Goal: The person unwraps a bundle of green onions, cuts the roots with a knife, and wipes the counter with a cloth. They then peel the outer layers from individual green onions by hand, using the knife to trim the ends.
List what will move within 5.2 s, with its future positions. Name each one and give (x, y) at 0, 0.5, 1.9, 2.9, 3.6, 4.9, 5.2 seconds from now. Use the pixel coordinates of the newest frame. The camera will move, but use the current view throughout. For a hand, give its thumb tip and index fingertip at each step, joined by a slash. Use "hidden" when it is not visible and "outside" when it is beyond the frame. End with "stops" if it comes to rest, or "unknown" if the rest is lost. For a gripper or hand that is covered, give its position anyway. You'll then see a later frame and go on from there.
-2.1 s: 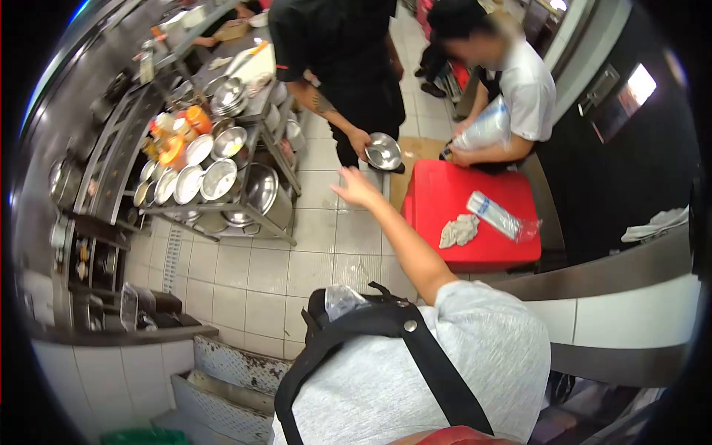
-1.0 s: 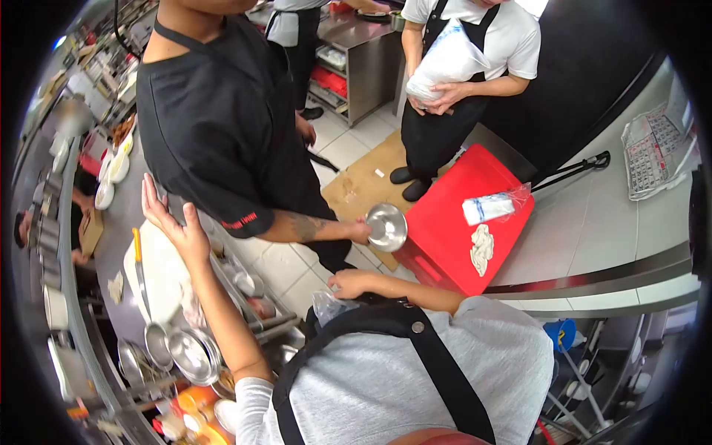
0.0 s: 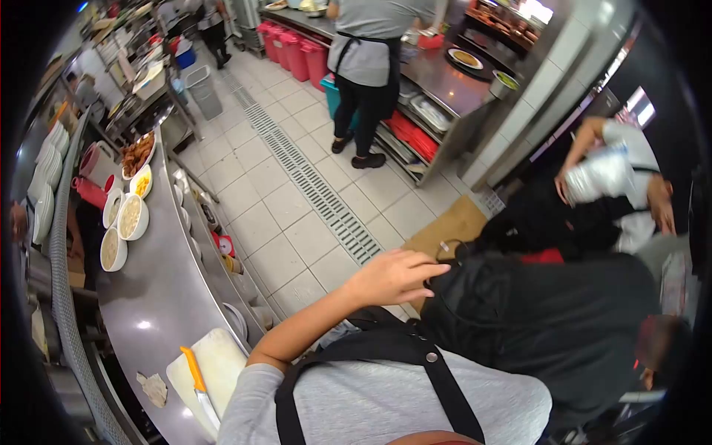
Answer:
blue-grey cloth: hidden hidden (332, 11) (334, 11) (290, 58) (216, 169) (220, 212)
left hand: (429, 294)/(448, 267) (228, 209)/(226, 206) (237, 110)/(234, 114) (253, 56)/(252, 60) (273, 46)/(272, 47) (321, 141)/(326, 140) (329, 217)/(333, 219)
right hand: (434, 314)/(437, 312) (349, 203)/(352, 207) (319, 15)/(327, 19) (329, 15)/(331, 13) (293, 62)/(292, 66) (215, 179)/(219, 179) (214, 224)/(219, 223)

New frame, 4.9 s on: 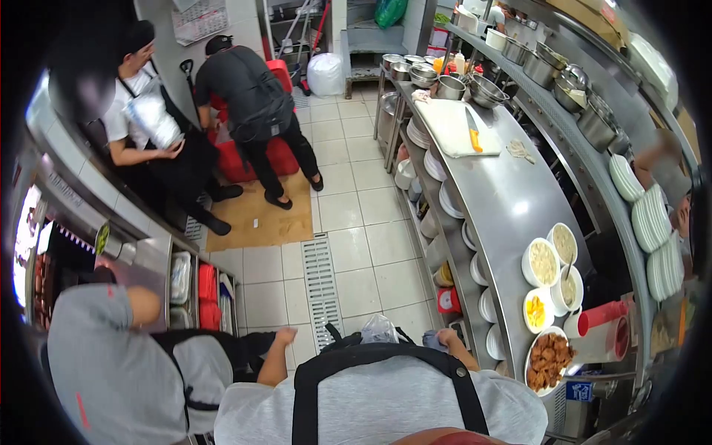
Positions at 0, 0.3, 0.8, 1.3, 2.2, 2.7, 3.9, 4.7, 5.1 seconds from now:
blue-grey cloth: (434, 339) (436, 279) (376, 130) (375, 68) (333, 38) (308, 33) (230, 38) (193, 46) (170, 57)
left hand: (299, 330)/(293, 334) (339, 212)/(336, 215) (330, 104)/(331, 106) outside outside outside (224, 35)/(223, 36) (191, 40)/(189, 40) (168, 67)/(167, 69)
right hand: (437, 336)/(432, 338) (445, 278)/(440, 278) (383, 133)/(381, 131) (382, 73)/(380, 68) (338, 40)/(335, 37) (311, 33)/(309, 31) (232, 37)/(230, 37) (192, 43)/(189, 47) (168, 54)/(168, 54)

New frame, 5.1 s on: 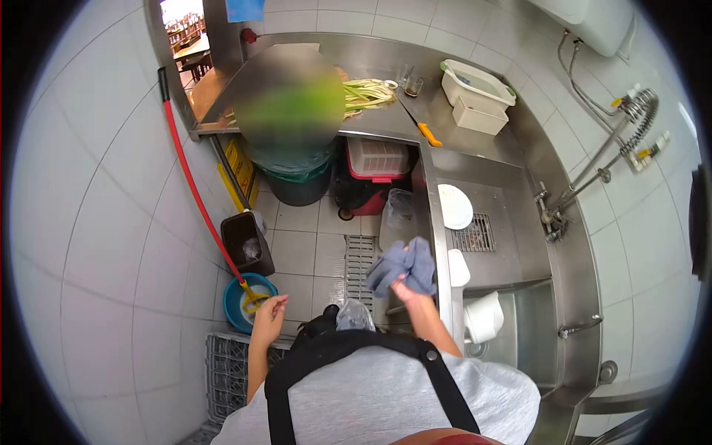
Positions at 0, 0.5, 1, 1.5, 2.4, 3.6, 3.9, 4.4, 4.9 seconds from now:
blue-grey cloth: (404, 268) (449, 105) (439, 111) (432, 116) stops
orange-handled knife: (418, 122) (418, 122) (418, 122) (417, 122) (413, 124) (404, 126) stops
green onion with thick white end: hidden hidden hidden hidden (393, 114) (361, 133) (362, 132) (371, 109) (367, 112)
long green onion with slender white stalk: hidden hidden hidden hidden hidden (357, 124) (356, 123) (371, 120) (366, 118)
left hand: (282, 307)/(285, 296) (339, 147)/(344, 143) (332, 92)/(334, 84) (339, 100)/(336, 79) (395, 104)/(396, 102) (392, 129)/(393, 128) (393, 129)/(392, 127) (380, 100)/(378, 97) (393, 128)/(397, 124)
right hand: (425, 245)/(416, 252) (461, 90)/(451, 88) (448, 98)/(453, 105) (421, 132)/(430, 130) (411, 136)/(407, 145) (403, 134)/(405, 148) stops

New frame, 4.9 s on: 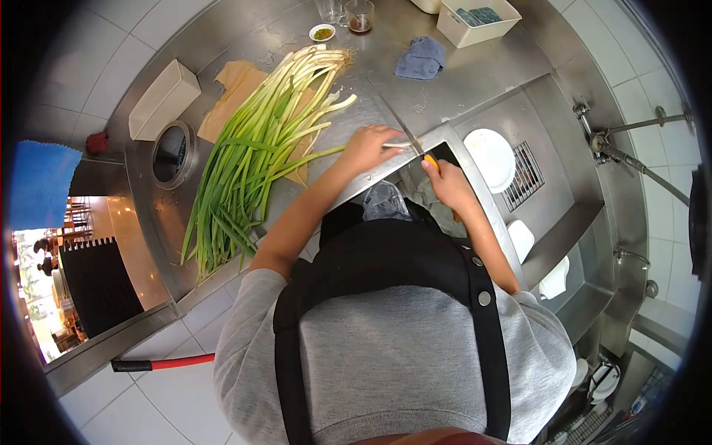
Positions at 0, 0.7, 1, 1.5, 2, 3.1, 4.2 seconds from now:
blue-grey cloth: (421, 59) (421, 59) (421, 59) (415, 59) (395, 40) (440, 31) (336, 147)
orange-handled knife: (416, 144) (416, 140) (416, 90) (396, 87) stops
long green onion with slender white stalk: (343, 149) (345, 145) (336, 145) (319, 137) (276, 70) (248, 111) (286, 127)
pale strip of onion skin: hidden hidden hidden hidden hidden (363, 38) (405, 59)
left hand: (401, 151)/(400, 135) (402, 130)/(399, 126) (343, 124)/(333, 114) (321, 143)/(312, 142) (283, 77)/(276, 75) (226, 135)/(237, 136) (272, 144)/(280, 147)
right hand: (425, 161)/(435, 177) (425, 159)/(436, 171) (426, 103)/(442, 101) (408, 63)/(424, 43) (405, 49)/(394, 29) (453, 24)/(448, 16) (428, 28)/(427, 39)

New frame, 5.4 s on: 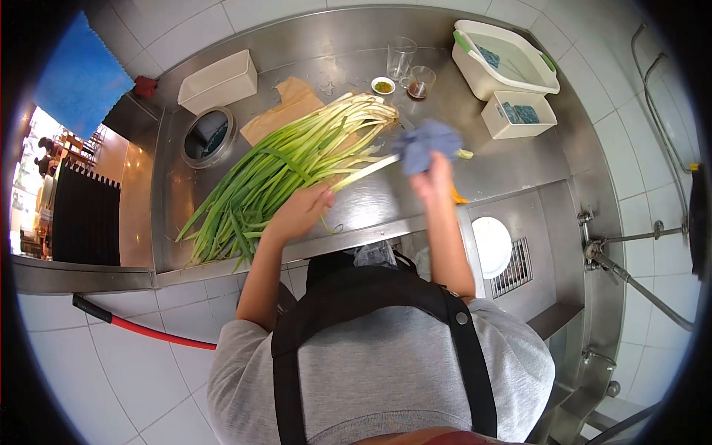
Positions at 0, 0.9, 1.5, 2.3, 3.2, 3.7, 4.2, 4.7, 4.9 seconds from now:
blue-grey cloth: (426, 146) (449, 136) (369, 164) (312, 196) (433, 139) (460, 131) (391, 158) (355, 195) (355, 195)
orange-handled knife: (456, 195) (456, 195) (456, 195) (456, 195) (456, 195) (456, 195) (456, 195) (456, 195) (428, 156)
long green onion with slender white stalk: (339, 185) (338, 193) (368, 136) (150, 185) (355, 161) (345, 174) (339, 183) (304, 169) (337, 177)
left hand: (329, 195)/(329, 201) (323, 206)/(320, 214) (313, 163)/(309, 156) unknown
right hand: (426, 145)/(418, 131) (461, 127)/(447, 120) (359, 159)/(360, 142) (307, 217)/(299, 190) (439, 131)/(425, 112) (472, 126)/(463, 112) (396, 141)/(385, 136) (410, 170)/(434, 158) (434, 178)/(449, 172)

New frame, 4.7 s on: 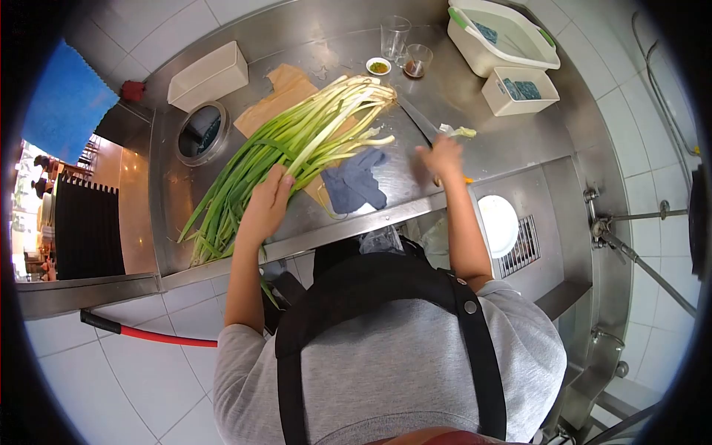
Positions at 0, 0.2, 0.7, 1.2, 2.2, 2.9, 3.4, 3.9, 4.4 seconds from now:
orange-handled knife: (429, 135) (428, 138) (466, 149) (450, 200) (445, 201) (480, 149) (477, 159) (462, 167) (493, 157)
long green onion with slender white stalk: (300, 159) (336, 165) (380, 173) (420, 202) (420, 204) (434, 174) (398, 155) (199, 159) (226, 127)
left hand: (290, 179)/(288, 181) (328, 179)/(326, 179) (380, 179)/(380, 174) (415, 211)/(420, 202) (412, 209)/(414, 205) (426, 185)/(418, 177) (386, 177)/(381, 173) (208, 175)/(204, 178) (215, 152)/(212, 150)
right hand: (412, 152)/(436, 138) (437, 159)/(452, 151) (479, 161)/(481, 169) (452, 235)/(452, 241) (438, 230)/(446, 237) (474, 162)/(489, 162) (480, 171)/(494, 171) (478, 172)/(489, 173) (490, 183)/(496, 188)

